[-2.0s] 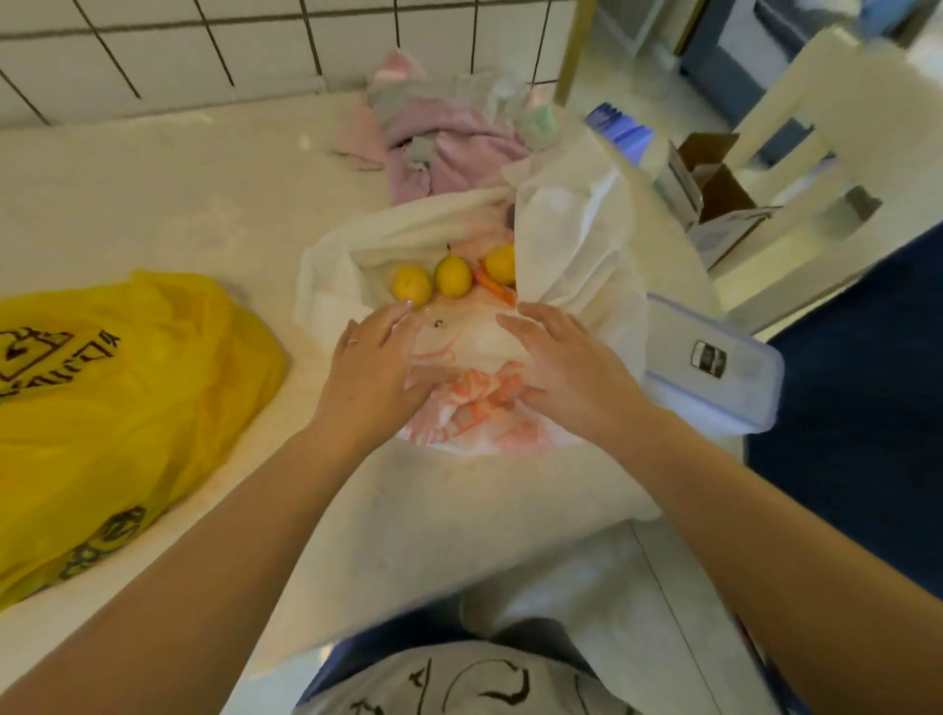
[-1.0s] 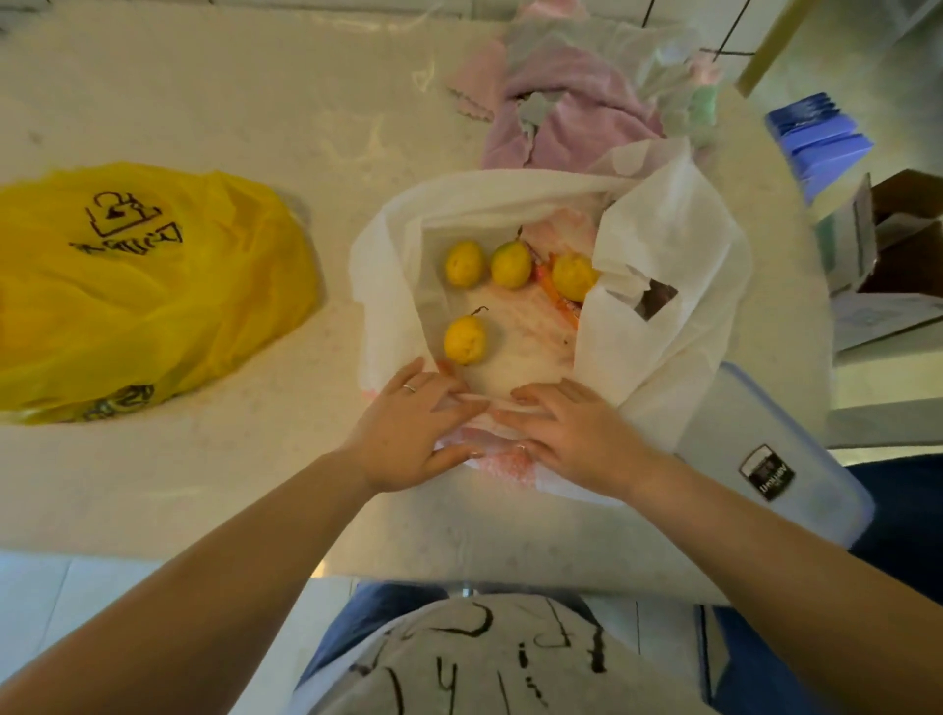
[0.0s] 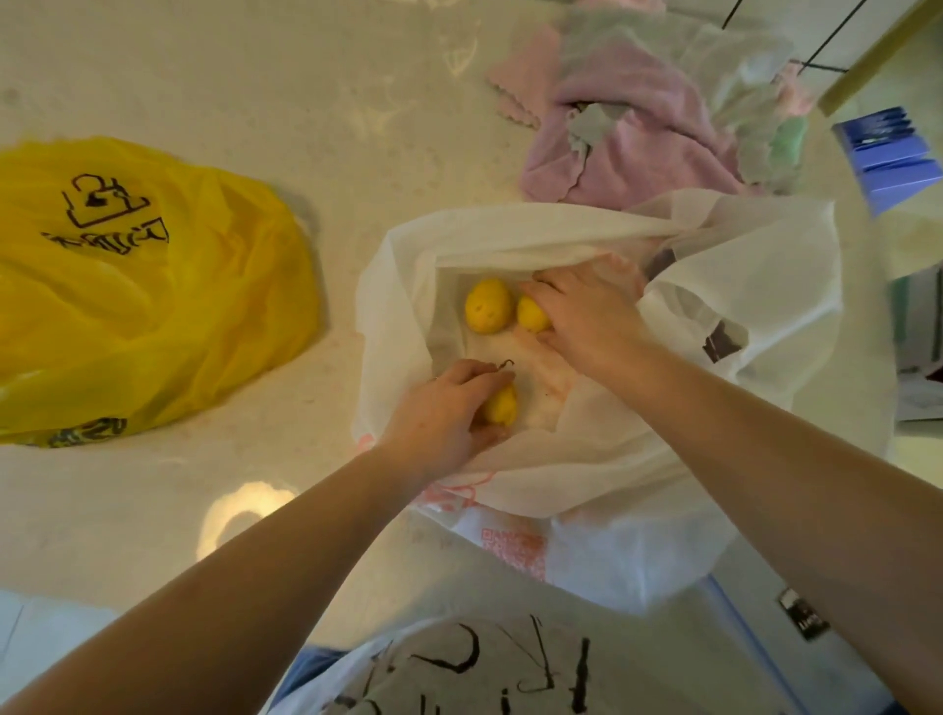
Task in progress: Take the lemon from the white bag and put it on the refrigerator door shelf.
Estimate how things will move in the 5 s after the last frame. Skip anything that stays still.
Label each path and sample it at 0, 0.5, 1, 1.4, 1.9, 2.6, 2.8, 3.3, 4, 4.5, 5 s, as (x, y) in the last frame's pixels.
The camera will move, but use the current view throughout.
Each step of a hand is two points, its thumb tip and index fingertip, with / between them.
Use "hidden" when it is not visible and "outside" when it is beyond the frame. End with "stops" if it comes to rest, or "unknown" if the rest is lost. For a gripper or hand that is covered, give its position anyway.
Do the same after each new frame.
yellow lemon with hooked stem: (498, 405) (410, 354) outside hidden hidden hidden hidden hidden hidden outside outside
greenish-yellow lemon: (535, 311) (527, 298) (121, 514) outside hidden hidden hidden hidden hidden outside outside
left hand: (510, 425)/(512, 364) (447, 366)/(416, 285) outside outside unknown
right hand: (538, 335)/(521, 287) (524, 330)/(511, 252) (127, 573)/(61, 470) outside unknown

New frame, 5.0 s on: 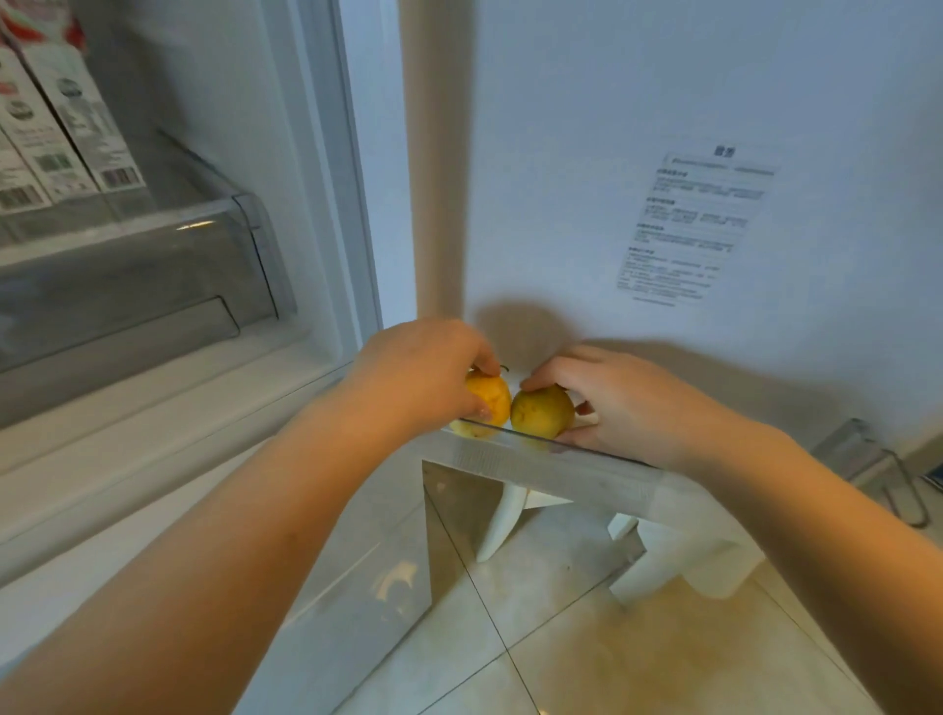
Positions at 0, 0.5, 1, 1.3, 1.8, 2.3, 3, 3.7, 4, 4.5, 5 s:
left hand: (495, 404)/(506, 356) (504, 367)/(510, 322) (567, 517)/(568, 418) (693, 684)/(704, 574) outside outside outside outside (927, 281)/(912, 252) (866, 260)/(852, 239) (834, 274)/(818, 260)
right hand: (543, 443)/(514, 383) (540, 411)/(526, 327) (617, 519)/(643, 423) (766, 687)/(810, 592) outside outside outside outside outside (874, 255)/(852, 239) (856, 260)/(838, 250)

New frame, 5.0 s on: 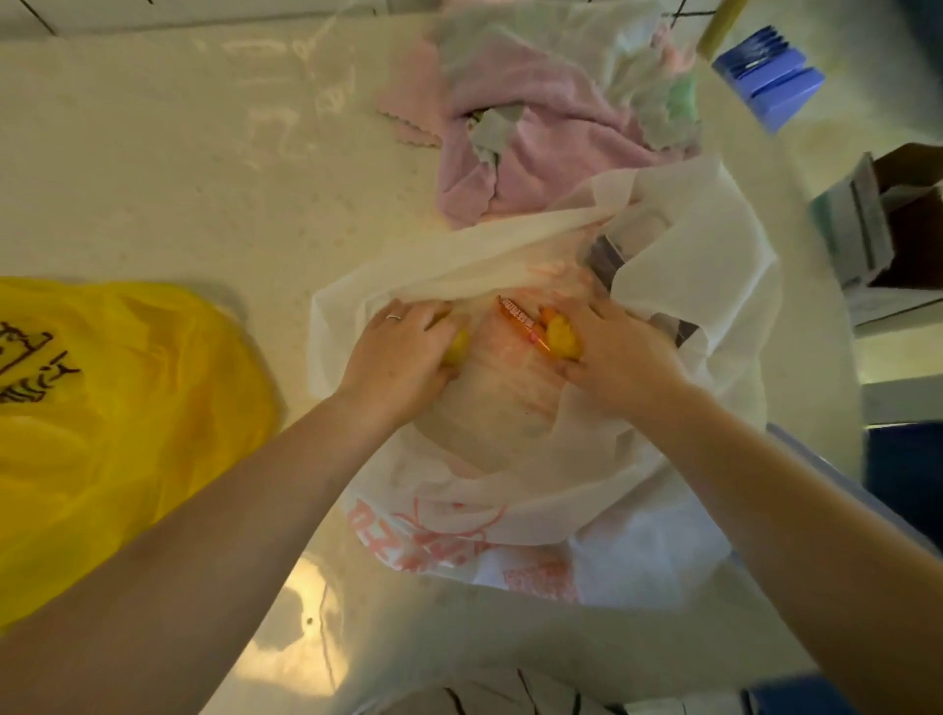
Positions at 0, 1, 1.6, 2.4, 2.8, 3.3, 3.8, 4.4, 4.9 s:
smooth yellow lemon: (454, 345) (224, 470) outside hidden hidden hidden hidden hidden hidden
wrinkled yellow lemon: (563, 336) (358, 450) outside hidden hidden hidden hidden hidden hidden
left hand: (449, 369)/(457, 313) (277, 511)/(200, 418) outside unknown
right hand: (553, 351)/(556, 299) (358, 485)/(322, 373) outside unknown

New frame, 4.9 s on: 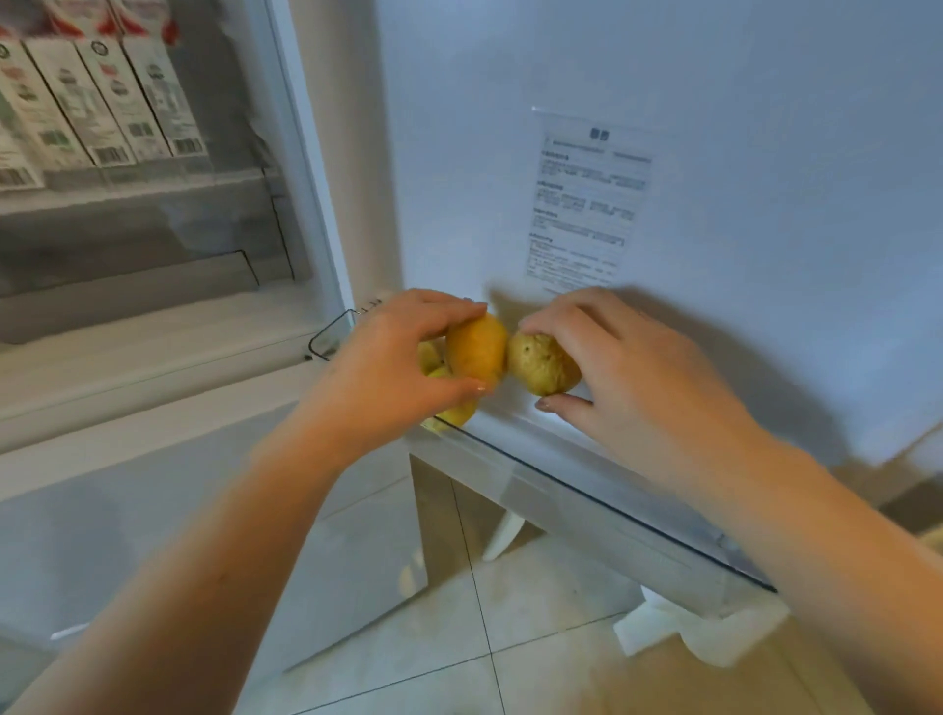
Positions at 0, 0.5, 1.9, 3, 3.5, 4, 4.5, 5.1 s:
smooth yellow lemon: (477, 349) (484, 384) (481, 458) hidden hidden hidden hidden hidden
wrinkled yellow lemon: (544, 360) (546, 407) (561, 458) hidden hidden hidden hidden hidden
left hand: (486, 385)/(489, 300) (510, 416)/(533, 343) (452, 521)/(427, 399) outside outside outside outside outside
right hand: (541, 410)/(522, 336) (547, 452)/(541, 386) (551, 500)/(555, 388) outside outside outside outside outside

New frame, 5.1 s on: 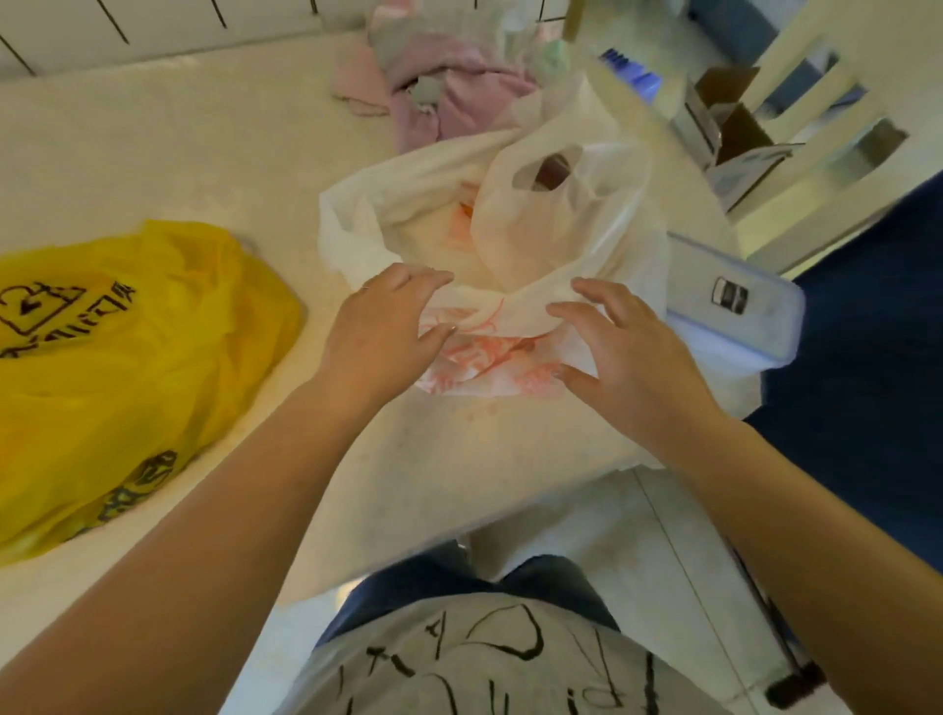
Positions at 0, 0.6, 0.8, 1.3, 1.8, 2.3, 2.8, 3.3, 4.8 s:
white plastic bag with red print: (498, 243) (511, 254) (516, 258) (519, 249) (524, 255) (520, 268) (507, 267) (518, 259) (513, 277)
small yellow lemon: hidden hidden hidden hidden (448, 341) (448, 341) (436, 345) (440, 272) (452, 244)
left hand: (449, 320)/(447, 269) (464, 273)/(472, 245) (459, 303)/(471, 288) (495, 325)/(481, 352) (501, 351)/(483, 377) (453, 351)/(420, 342) (419, 335)/(392, 302) (399, 277)/(376, 257) (470, 248)/(435, 221)
right hand: (561, 370)/(554, 309) (503, 262)/(465, 244) (505, 295)/(464, 278) (542, 341)/(521, 322) (576, 350)/(556, 358) (508, 351)/(482, 344) (433, 360)/(409, 329) (440, 293)/(428, 247) (532, 201)/(502, 179)

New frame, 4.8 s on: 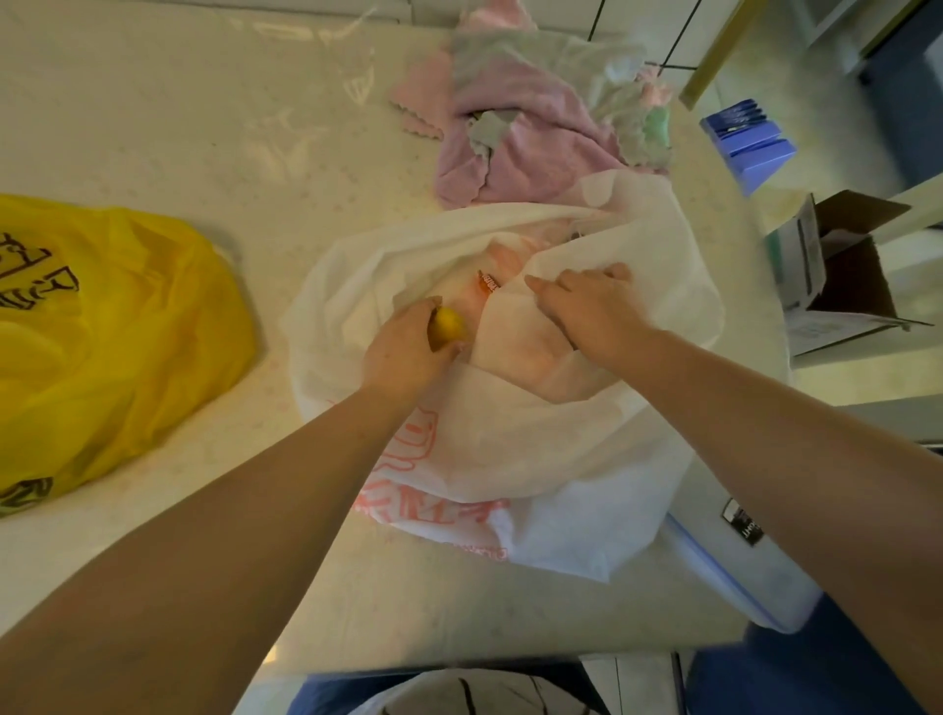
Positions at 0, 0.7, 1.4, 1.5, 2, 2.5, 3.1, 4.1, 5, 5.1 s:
white plastic bag with red print: (508, 376) (521, 389) (537, 440) (534, 444) (551, 436) (548, 419) (565, 407) (565, 407) hidden hidden
small yellow lemon: (446, 326) (457, 353) (457, 353) (457, 353) (457, 353) (457, 353) (454, 348) (360, 339) outside outside
orange-yellow lemon with stem: hidden hidden hidden hidden (650, 420) (650, 420) (627, 401) (511, 364) hidden hidden
left hand: (462, 339)/(437, 292) (524, 449)/(499, 420) (566, 426)/(609, 372) (593, 449)/(635, 402) (639, 464)/(622, 425) (643, 473)/(634, 422) (536, 404)/(535, 362) (393, 383)/(344, 324) unknown
right hand: (554, 305)/(530, 267) (535, 390)/(508, 339) (635, 448)/(605, 374) (653, 464)/(596, 380) (679, 548)/(634, 454) (646, 447)/(618, 424) (616, 389)/(630, 371) (492, 387)/(493, 311) unknown

